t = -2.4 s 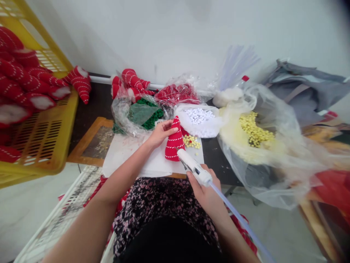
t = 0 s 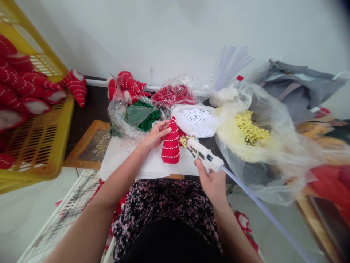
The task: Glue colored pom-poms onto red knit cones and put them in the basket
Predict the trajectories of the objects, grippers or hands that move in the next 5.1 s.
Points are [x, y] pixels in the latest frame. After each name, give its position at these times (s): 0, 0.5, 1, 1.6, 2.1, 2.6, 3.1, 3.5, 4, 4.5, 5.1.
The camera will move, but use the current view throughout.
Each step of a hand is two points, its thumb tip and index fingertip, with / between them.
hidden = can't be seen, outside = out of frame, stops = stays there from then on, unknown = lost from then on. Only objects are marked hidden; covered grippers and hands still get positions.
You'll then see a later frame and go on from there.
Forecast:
white hot glue gun: [205, 155] [198, 151] [202, 154] [196, 143] [195, 146] [195, 148] [207, 155] [197, 151] stops
left hand: [172, 130]/[173, 125] [174, 133]/[173, 126] [173, 132]/[173, 126] [175, 135]/[175, 128] [172, 129]/[174, 128] [173, 128]/[173, 128] [168, 123]/[167, 124] stops
right hand: [196, 161]/[196, 161] [190, 157]/[188, 155] [194, 158]/[195, 155] [189, 149]/[189, 146] [188, 151]/[189, 149] [187, 152]/[188, 150] [205, 161]/[214, 171] [199, 146]/[197, 146] [193, 137]/[190, 137] [175, 141]/[175, 144] [188, 146]/[186, 149]

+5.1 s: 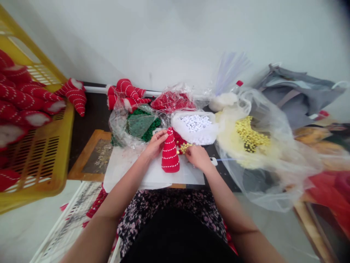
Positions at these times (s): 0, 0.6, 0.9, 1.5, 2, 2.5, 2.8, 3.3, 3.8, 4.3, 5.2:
red knit cone with white stripes: [170, 153] [169, 151] [172, 154] [171, 153] [170, 153] [155, 168] [153, 171] [154, 172] [156, 171] stops
small yellow pom-pom: hidden hidden [167, 158] [166, 158] [165, 158] [147, 172] [145, 175] [146, 175] [150, 176] stops
small yellow pom-pom: hidden hidden hidden hidden [173, 142] [156, 152] [153, 155] [154, 155] [158, 156] stops
left hand: [169, 135]/[168, 135] [171, 137]/[170, 136] [170, 135]/[169, 136] [169, 136]/[169, 135] [169, 136]/[168, 135] [153, 144]/[153, 143] [150, 149]/[150, 149] [152, 151]/[152, 149] [154, 151]/[153, 151] stops
right hand: [189, 153]/[187, 157] [170, 156]/[169, 162] [190, 146]/[186, 146] [183, 146]/[181, 146] [182, 138]/[178, 139] [189, 141]/[180, 137] [186, 132]/[180, 132] [181, 151]/[179, 154] [164, 160]/[161, 163] [155, 162]/[148, 166] [160, 148]/[157, 150]

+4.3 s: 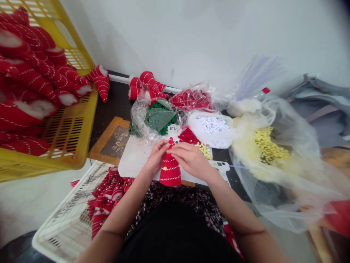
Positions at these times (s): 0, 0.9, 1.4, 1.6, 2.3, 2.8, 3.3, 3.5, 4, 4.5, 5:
right hand: [172, 155]/[165, 157] [177, 142]/[174, 144] [176, 144]/[173, 145] [174, 145]/[172, 145] [186, 172]/[184, 174] [185, 154]/[179, 154] [179, 141]/[175, 144] [179, 139]/[176, 138] [175, 136]/[172, 137] [170, 133]/[166, 133] [171, 162]/[170, 163]

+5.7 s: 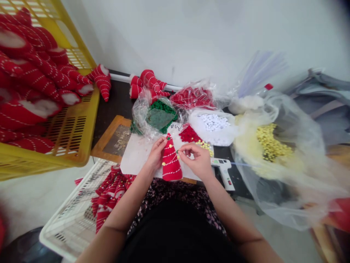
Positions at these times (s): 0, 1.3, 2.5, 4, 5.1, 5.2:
right hand: [180, 152]/[178, 153] [211, 127]/[208, 126] [172, 159]/[167, 163] [176, 163]/[178, 167] [189, 155]/[189, 160] [196, 155]/[195, 161]

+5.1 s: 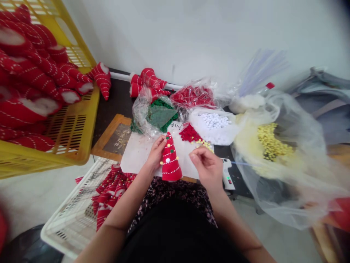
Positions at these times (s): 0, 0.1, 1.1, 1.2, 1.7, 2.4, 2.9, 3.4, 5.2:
white hot glue gun: [226, 168] [226, 168] [226, 168] [226, 168] [226, 168] [226, 168] [226, 168] [226, 168] [217, 163]
small white pom-pom: [168, 161] [168, 160] [172, 162] [172, 163] [175, 162] [172, 162] [173, 164] [172, 163] hidden
left hand: [169, 140]/[167, 141] [169, 139]/[166, 142] [170, 141]/[168, 143] [170, 140]/[167, 143] [171, 141]/[168, 143] [170, 141]/[168, 143] [171, 142]/[168, 144] [171, 142]/[169, 143] [85, 127]/[78, 123]
right hand: [190, 153]/[189, 159] [197, 154]/[196, 159] [190, 135]/[192, 141] [203, 134]/[202, 141] [175, 146]/[178, 150] [251, 130]/[245, 140] [176, 159]/[175, 162] [180, 153]/[177, 155] [216, 169]/[225, 164]

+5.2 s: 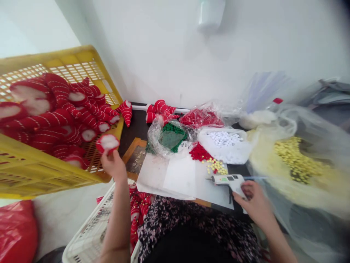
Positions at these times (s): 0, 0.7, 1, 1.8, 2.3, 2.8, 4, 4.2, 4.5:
white hot glue gun: [231, 183] [249, 185] [253, 189] [225, 174] [215, 169] [212, 170] [219, 198] stops
red knit cone with white stripes: [108, 144] [146, 158] [154, 171] [189, 167] [190, 171] [188, 169] stops
left hand: [114, 150]/[109, 146] [142, 147]/[134, 146] [151, 160]/[148, 155] [189, 153]/[190, 154] [199, 171]/[188, 154] [192, 164]/[187, 156] [190, 166]/[189, 156] stops
right hand: [233, 191]/[243, 185] [238, 192]/[245, 191] [242, 192]/[239, 181] [216, 178]/[212, 172] [206, 174]/[203, 170] [203, 173]/[201, 170] [212, 201]/[212, 210] [212, 202]/[213, 212] [213, 203]/[216, 215]

